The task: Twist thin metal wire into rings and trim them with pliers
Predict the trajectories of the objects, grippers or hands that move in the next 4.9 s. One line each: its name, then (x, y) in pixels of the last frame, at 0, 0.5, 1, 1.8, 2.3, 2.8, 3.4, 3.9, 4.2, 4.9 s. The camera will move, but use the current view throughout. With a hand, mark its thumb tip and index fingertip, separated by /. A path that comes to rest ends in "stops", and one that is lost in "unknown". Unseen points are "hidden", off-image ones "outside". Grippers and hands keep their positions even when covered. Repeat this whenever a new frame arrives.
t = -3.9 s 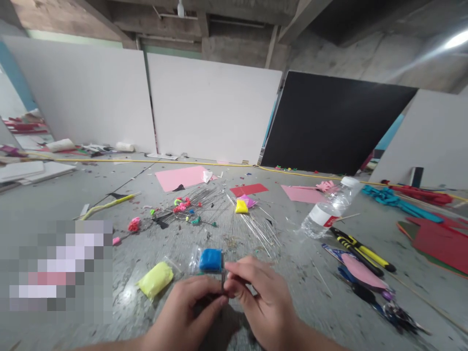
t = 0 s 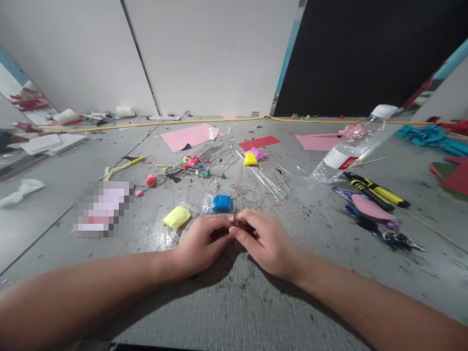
bundle of short metal wires: (235, 212) (235, 216) (234, 215) (235, 215) (236, 218) (236, 217) (234, 216) (226, 206) (222, 203) (233, 211)
thin metal wire: hidden hidden hidden (284, 174) (284, 173) (285, 166) (283, 158) (240, 197) (241, 203) (239, 207)
left hand: (236, 233)/(235, 240) (237, 234)/(237, 241) (237, 233)/(237, 241) (238, 233)/(238, 242) (238, 233)/(239, 240) (237, 233)/(239, 240) (237, 233)/(237, 240) (233, 224)/(233, 229) (232, 220)/(232, 225) (235, 226)/(236, 231)
right hand: (234, 223)/(235, 231) (272, 187)/(268, 187) (284, 200)/(282, 175) (284, 189)/(284, 174) (290, 183)/(291, 189) (290, 181)/(297, 186) (271, 181)/(276, 177) (240, 228)/(236, 223) (236, 225)/(232, 220) (239, 230)/(228, 226)

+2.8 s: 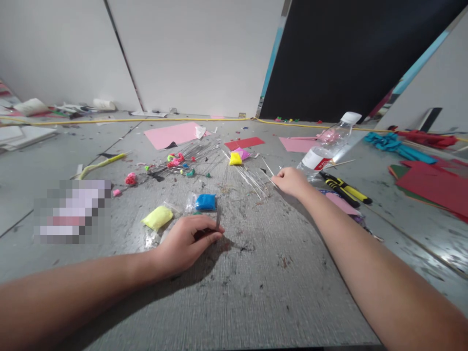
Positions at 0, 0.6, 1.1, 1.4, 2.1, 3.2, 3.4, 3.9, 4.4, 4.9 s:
bundle of short metal wires: (219, 217) (216, 216) (209, 206) (205, 203) (216, 211) (217, 210) (216, 211) (217, 212) stops
thin metal wire: (268, 167) (264, 159) (223, 197) (224, 203) (221, 207) hidden hidden hidden hidden hidden
left hand: (219, 232)/(221, 239) (219, 232)/(219, 240) (215, 224)/(215, 229) (214, 220)/(214, 225) (217, 226)/(218, 231) (218, 228)/(214, 233) (219, 228)/(215, 234) (218, 229)/(214, 236) (219, 231)/(213, 240) (220, 234)/(222, 243)
right hand: (272, 182)/(278, 187) (253, 181)/(258, 178) (222, 227)/(218, 223) (217, 225)/(214, 220) (221, 230)/(211, 226) (302, 204)/(294, 192) (303, 210)/(291, 192) (302, 210)/(291, 195) (274, 186)/(274, 186) (218, 230)/(222, 236)

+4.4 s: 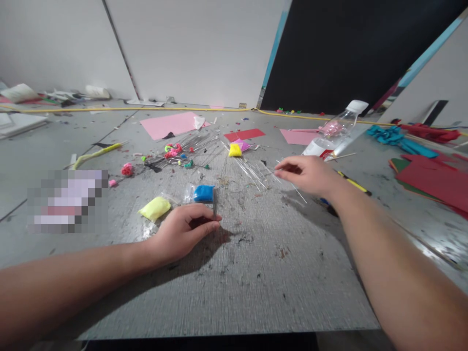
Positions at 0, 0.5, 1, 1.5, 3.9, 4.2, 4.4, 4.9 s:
bundle of short metal wires: (216, 204) (218, 203) (262, 202) (255, 209) hidden hidden hidden hidden
round green cap: hidden hidden hidden (197, 210) hidden hidden (137, 183) (137, 183)
bag of blue clay: (204, 194) (204, 194) (204, 194) (172, 186) (163, 189) stops
bag of pale yellow clay: (155, 209) (155, 209) (155, 209) (144, 211) (151, 212) stops
left hand: (217, 222)/(210, 231) (217, 225)/(219, 234) (218, 228)/(226, 214) (209, 211)/(188, 187) (145, 176)/(137, 173) (174, 174)/(172, 172) (207, 180)/(205, 170) (194, 175)/(193, 165)
right hand: (273, 178)/(273, 178) (216, 221)/(219, 227) (276, 215)/(277, 219) (271, 211)/(269, 215) unknown

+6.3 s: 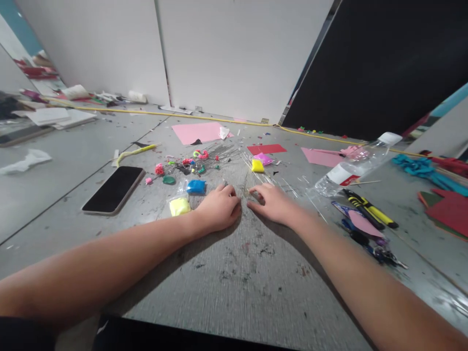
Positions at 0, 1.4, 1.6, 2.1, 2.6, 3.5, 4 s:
long thin metal wire: hidden (260, 248) (261, 257) (257, 258) (252, 230) (245, 190) (249, 194)
left hand: (239, 207)/(237, 207) (280, 348)/(267, 343) outside/(270, 347) outside (257, 225)/(252, 228) (233, 181)/(232, 183) (246, 189)/(243, 191)
right hand: (247, 204)/(247, 194) (252, 206)/(250, 210) (250, 208)/(251, 210) (244, 218)/(246, 217) (246, 211)/(245, 217) (258, 192)/(256, 188) (258, 188)/(256, 189)

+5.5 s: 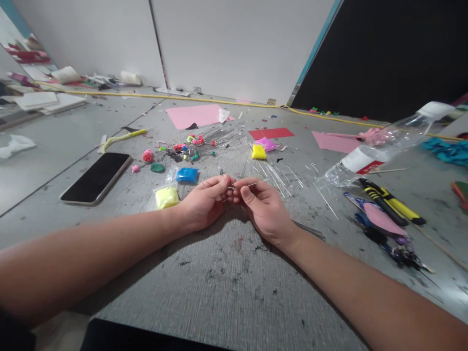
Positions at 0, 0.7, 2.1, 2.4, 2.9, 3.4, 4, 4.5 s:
long thin metal wire: (244, 185) (243, 185) (258, 177) (255, 170) (247, 173) (227, 174) (244, 183) (226, 174)
left hand: (233, 174)/(234, 186) (237, 178)/(233, 191) (240, 181)/(236, 192) (240, 182)/(238, 191) (243, 186)/(239, 188) (236, 179)/(236, 181) (241, 192)/(239, 189) (233, 183)/(237, 182)
right hand: (242, 188)/(237, 187) (248, 183)/(241, 187) (241, 187)/(241, 200) (245, 184)/(243, 195) (245, 183)/(245, 192) (248, 181)/(244, 192) (248, 181)/(246, 196) (240, 187)/(242, 197)

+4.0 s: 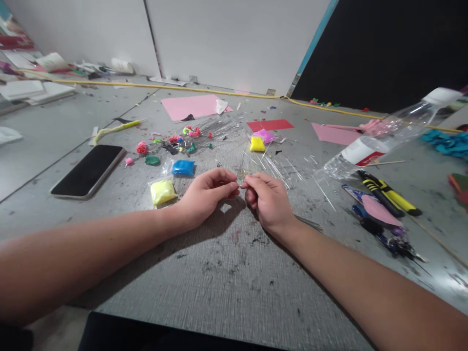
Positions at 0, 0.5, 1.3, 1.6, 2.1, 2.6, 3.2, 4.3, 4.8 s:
long thin metal wire: (241, 175) (222, 166) (232, 168) (233, 170) (233, 167) (230, 164) (232, 167) (239, 176) (240, 167)
left hand: (238, 185)/(236, 181) (230, 175)/(233, 175) (236, 182)/(239, 179) (237, 182)/(239, 180) (239, 190)/(243, 176) (237, 185)/(240, 174) (240, 188)/(242, 180) (234, 180)/(238, 172) (237, 177)/(237, 181)
right hand: (244, 174)/(243, 189) (236, 179)/(238, 190) (231, 188)/(232, 198) (230, 190)/(235, 201) (231, 191)/(233, 201) (229, 193)/(232, 199) (227, 194)/(232, 201) (245, 172)/(243, 188) (241, 176)/(245, 193)

